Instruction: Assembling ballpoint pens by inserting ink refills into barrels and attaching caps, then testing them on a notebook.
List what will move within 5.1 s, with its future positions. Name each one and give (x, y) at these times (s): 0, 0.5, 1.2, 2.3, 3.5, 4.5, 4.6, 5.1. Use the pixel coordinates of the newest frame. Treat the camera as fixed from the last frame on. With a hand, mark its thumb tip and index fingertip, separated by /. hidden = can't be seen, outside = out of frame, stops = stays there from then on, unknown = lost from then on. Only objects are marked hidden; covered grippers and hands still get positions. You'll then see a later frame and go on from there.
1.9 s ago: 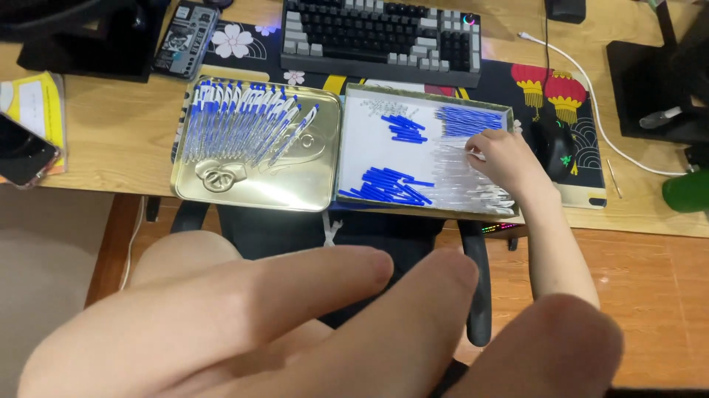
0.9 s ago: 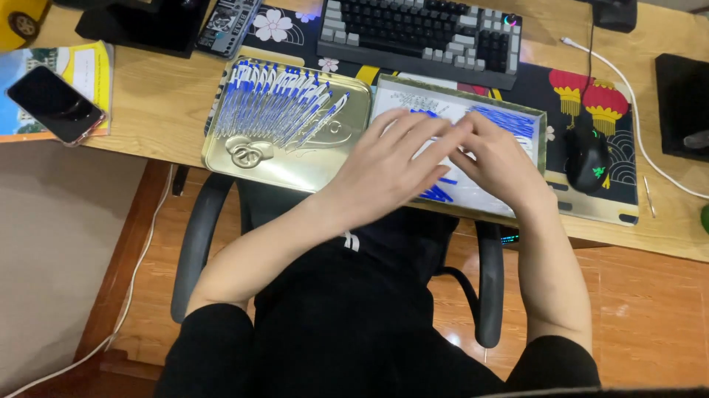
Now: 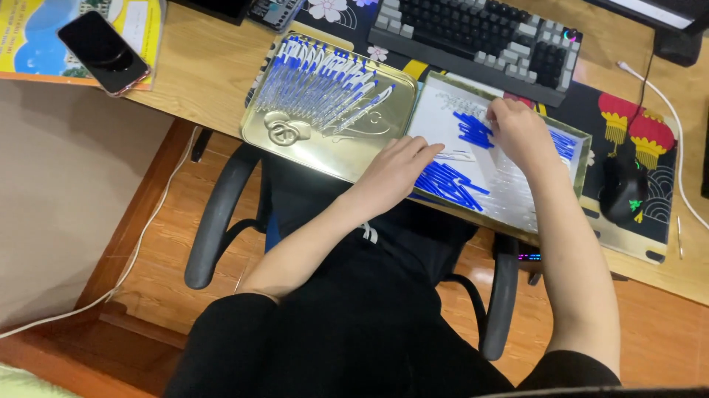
clear pen barrel with white clip: (443, 155) (448, 161) (430, 157) (425, 162) (412, 142) (423, 148) (421, 148) (416, 154)
left hand: (430, 165)/(442, 152) (436, 173)/(448, 154) (438, 168)/(437, 153) (433, 169)/(434, 155) (423, 150)/(423, 138) (427, 153)/(422, 147) (424, 153)/(419, 147) (433, 162)/(419, 156)
right hand: (493, 121)/(495, 120) (486, 112)/(485, 109) (507, 129)/(500, 115) (463, 160)/(465, 156) (481, 170)/(485, 170) (543, 149)/(544, 138) (542, 147)/(544, 138) (576, 151)/(576, 141)

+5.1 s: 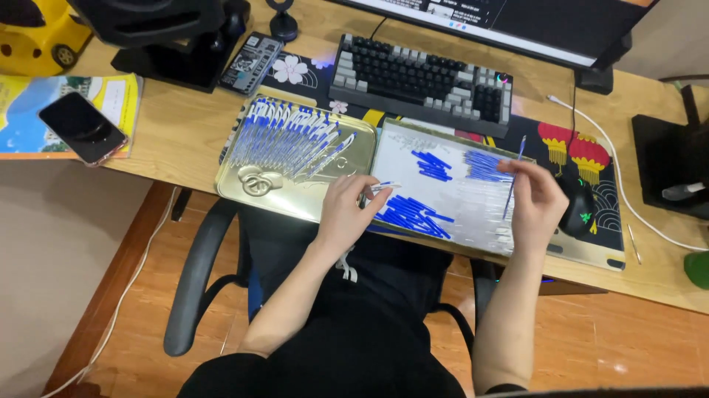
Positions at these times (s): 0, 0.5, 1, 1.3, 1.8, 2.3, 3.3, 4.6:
clear pen barrel with white clip: (376, 188) (392, 211) (391, 212) (390, 213) (386, 210) (383, 202) (375, 201) (387, 204)
thin blue ink refill: (514, 179) (472, 202) (461, 206) (466, 204) (430, 207) hidden hidden hidden
left hand: (392, 193)/(379, 189) (411, 218)/(390, 213) (412, 220)/(390, 216) (410, 221)/(389, 215) (409, 218)/(388, 213) (403, 208)/(383, 207) (392, 205)/(378, 200) (395, 211)/(385, 203)
right hand: (514, 171)/(511, 162) (458, 206)/(454, 198) (439, 207)/(440, 202) (447, 206)/(448, 200) (416, 206)/(415, 202) (424, 201)/(424, 194) (429, 185)/(439, 181) (418, 202)/(426, 197)

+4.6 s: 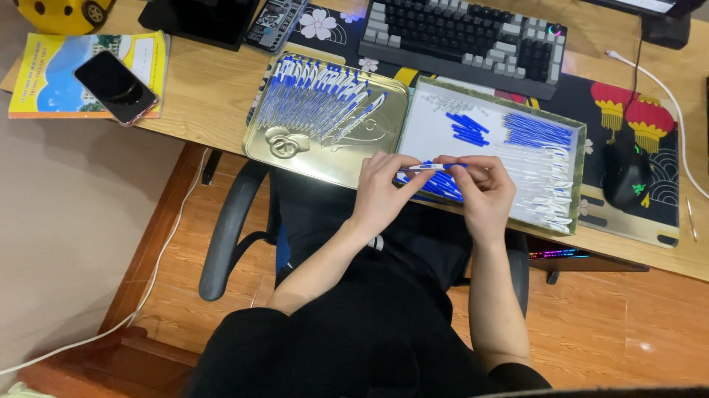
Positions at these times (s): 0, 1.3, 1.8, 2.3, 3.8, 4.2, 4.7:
clear pen barrel with white clip: (420, 167) (420, 155) (418, 147) (417, 152) (371, 95) (366, 83) (352, 108)
left hand: (429, 174)/(418, 166) (420, 159)/(419, 148) (409, 152)/(408, 145) (417, 158)/(416, 144) (353, 111)/(362, 99) (358, 99)/(359, 90) (400, 123)/(389, 130)
right hand: (454, 164)/(463, 159) (458, 165)/(452, 142) (459, 177)/(436, 173) (448, 180)/(447, 151) (561, 146)/(548, 139) (534, 158)/(533, 150) (537, 158)/(546, 155)

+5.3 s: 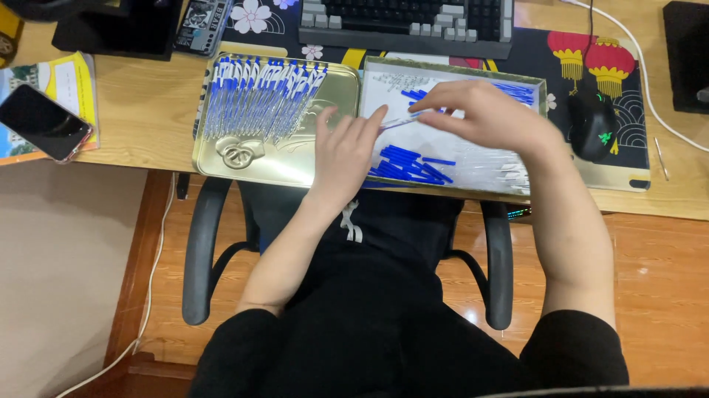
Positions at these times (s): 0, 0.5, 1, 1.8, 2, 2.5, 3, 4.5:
clear pen barrel with white clip: (403, 119) (368, 140) (368, 142) (370, 169) (370, 168) (380, 160) (368, 148) (360, 151)
left hand: (384, 127)/(386, 109) (367, 155)/(363, 141) (364, 155)/(367, 134) (376, 171)/(374, 149) (377, 171)/(373, 146) (374, 170)/(377, 147) (362, 164)/(362, 141) (358, 157)/(361, 143)
right hand: (420, 115)/(414, 114) (434, 93)/(429, 80) (452, 89)/(443, 79) (398, 164)/(394, 161) (394, 165)/(391, 163) (407, 152)/(399, 144) (452, 111)/(450, 86) (495, 105)/(484, 90)

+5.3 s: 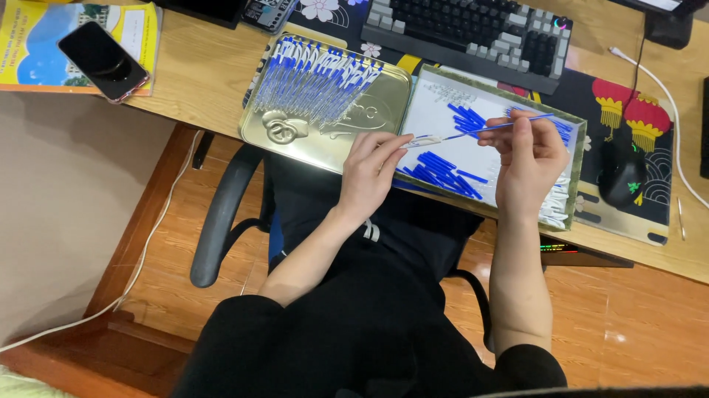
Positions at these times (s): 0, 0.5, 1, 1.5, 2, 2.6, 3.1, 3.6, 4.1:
clear pen barrel with white clip: (413, 143) (416, 141) (415, 144) (410, 147) (412, 151) (423, 157) (428, 160) (423, 157) (430, 144)
blue pen plunger tube: (472, 177) (474, 172) (477, 167) (472, 170) (487, 145) (493, 150) (478, 149) (472, 147) (463, 140)
left hand: (403, 149)/(411, 136) (407, 147)/(416, 135) (410, 150)/(416, 138) (407, 154)/(411, 142) (410, 158)/(414, 146) (418, 164)/(425, 154) (421, 166)/(428, 155) (416, 164)/(425, 153) (417, 151)/(427, 142)
right hand: (524, 121)/(512, 117) (460, 146)/(457, 136) (467, 167)/(468, 166) (462, 172)/(461, 168) (481, 153)/(481, 138) (503, 143)/(506, 138) (492, 146)/(493, 136) (482, 144)/(484, 137) (464, 147)/(465, 136)

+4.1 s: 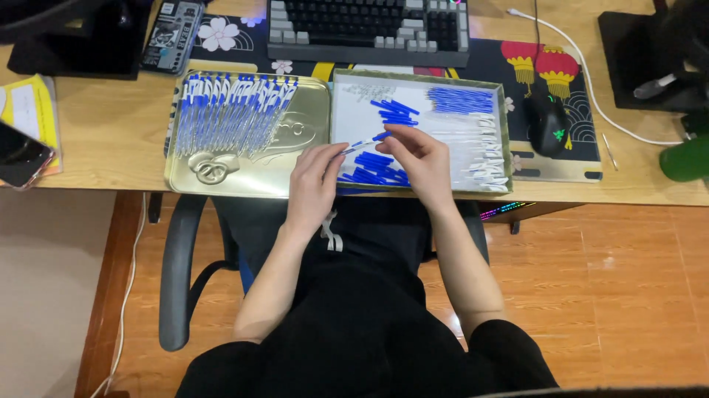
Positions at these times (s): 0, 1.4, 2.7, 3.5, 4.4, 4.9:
clear pen barrel with white clip: (351, 148) (351, 141) (351, 142) (349, 144) (349, 138) (346, 134)
left hand: (341, 158)/(348, 147) (340, 145)/(343, 138) (341, 149)/(342, 133) (342, 149)/(343, 126) (342, 142)/(345, 129) (341, 142)/(344, 130)
right hand: (384, 142)/(383, 132) (381, 162)/(383, 121) (396, 156)/(384, 127) (393, 158)/(381, 127) (386, 158)/(378, 122) (390, 158)/(394, 113)

